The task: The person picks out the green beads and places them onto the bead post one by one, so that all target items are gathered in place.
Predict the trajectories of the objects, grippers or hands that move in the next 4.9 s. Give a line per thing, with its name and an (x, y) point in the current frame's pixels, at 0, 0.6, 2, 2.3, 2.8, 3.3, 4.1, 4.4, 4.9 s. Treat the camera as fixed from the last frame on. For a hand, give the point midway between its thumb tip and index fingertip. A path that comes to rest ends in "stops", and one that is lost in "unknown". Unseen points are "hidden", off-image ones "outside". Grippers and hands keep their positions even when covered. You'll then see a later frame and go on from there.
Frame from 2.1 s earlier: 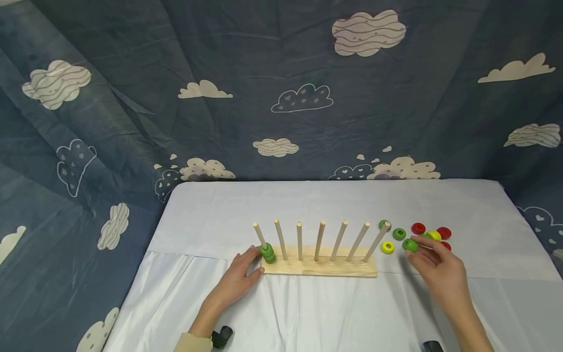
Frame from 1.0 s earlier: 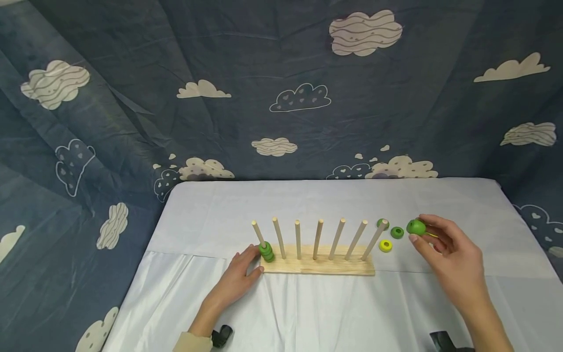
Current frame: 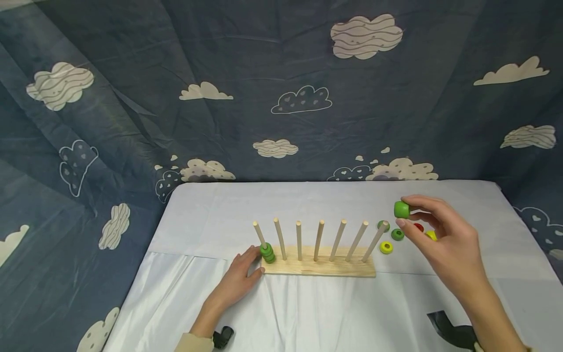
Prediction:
green wooden bead: (402, 209) (377, 205) (315, 202) (304, 204) (284, 207) (268, 214) (258, 219) (255, 220) (256, 225)
right hand: (407, 212) (383, 209) (321, 207) (310, 208) (290, 211) (273, 217) (265, 222) (262, 223) (263, 228)

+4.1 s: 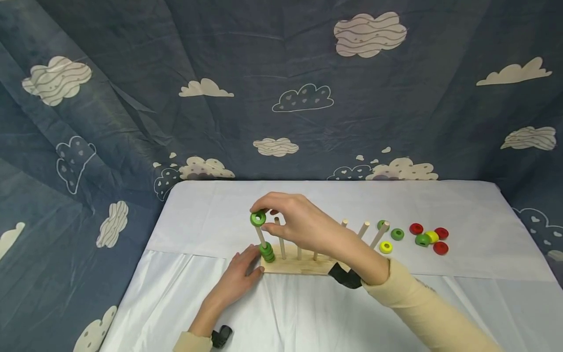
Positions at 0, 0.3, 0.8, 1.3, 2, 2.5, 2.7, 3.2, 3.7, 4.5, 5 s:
green wooden bead: (258, 218) (255, 219) (256, 224) (258, 232) (264, 244) stops
right hand: (266, 222) (263, 222) (263, 228) (264, 226) (272, 236) (298, 255) (308, 262) (336, 269) (361, 267) (394, 252) (407, 240)

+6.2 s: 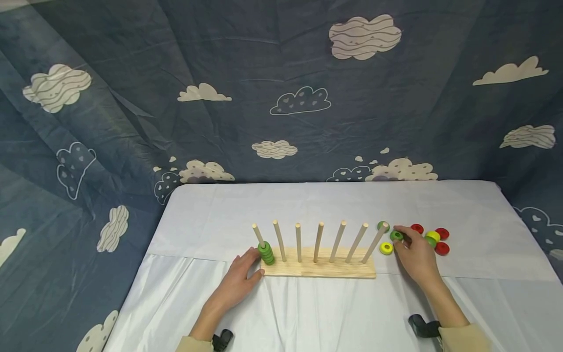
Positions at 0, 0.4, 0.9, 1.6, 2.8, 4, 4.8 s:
green wooden bead: (397, 236) (396, 237) (401, 234) (399, 226) (400, 206) (357, 200) (327, 200)
right hand: (402, 234) (402, 234) (407, 233) (404, 224) (404, 208) (366, 205) (336, 205)

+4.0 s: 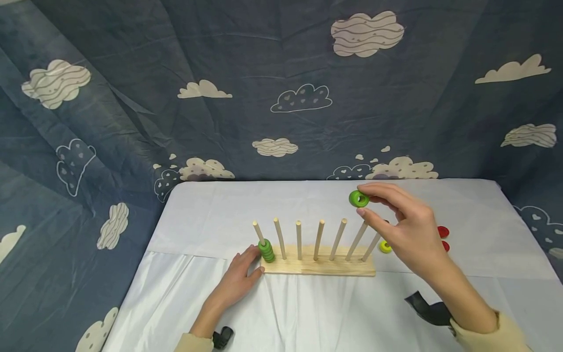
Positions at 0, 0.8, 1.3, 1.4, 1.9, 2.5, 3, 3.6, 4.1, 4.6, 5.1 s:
green wooden bead: (359, 198) (329, 198) (305, 203) (300, 205) (274, 210) (257, 217) (254, 223) (255, 224) (262, 241) stops
right hand: (368, 204) (337, 203) (312, 208) (307, 209) (280, 215) (264, 221) (261, 225) (263, 227) (263, 223) (267, 227) (288, 249)

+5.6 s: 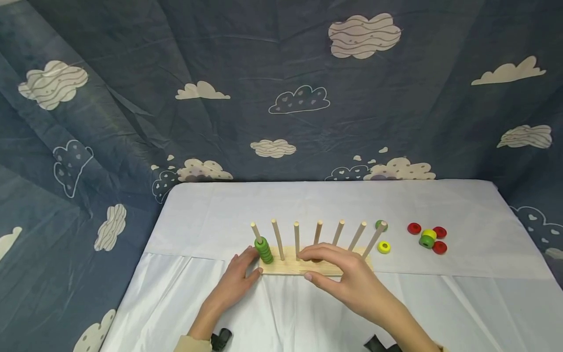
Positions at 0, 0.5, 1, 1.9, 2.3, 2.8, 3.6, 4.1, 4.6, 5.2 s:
green wooden bead: (381, 225) (381, 225) (381, 225) (381, 225) (381, 225) (381, 225) (379, 227) (381, 228) (393, 227) (402, 225)
right hand: (309, 267) (335, 274) (367, 267) (396, 244) (393, 234) (391, 223) (386, 225) (389, 227) (399, 226) (408, 223)

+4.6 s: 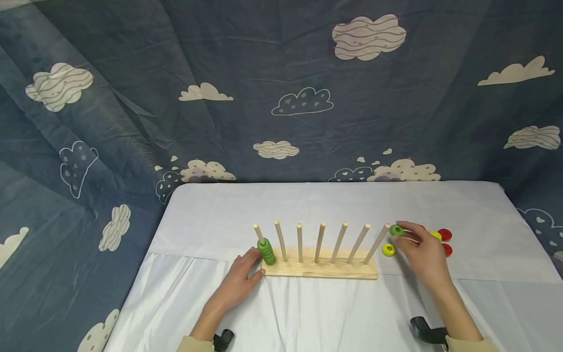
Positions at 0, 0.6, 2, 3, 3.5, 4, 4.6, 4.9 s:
green wooden bead: (397, 230) (406, 228) (407, 205) (384, 199) (366, 199) (347, 199) (324, 202) (311, 203)
right hand: (403, 229) (412, 225) (412, 205) (390, 205) (374, 204) (355, 205) (333, 206) (320, 208)

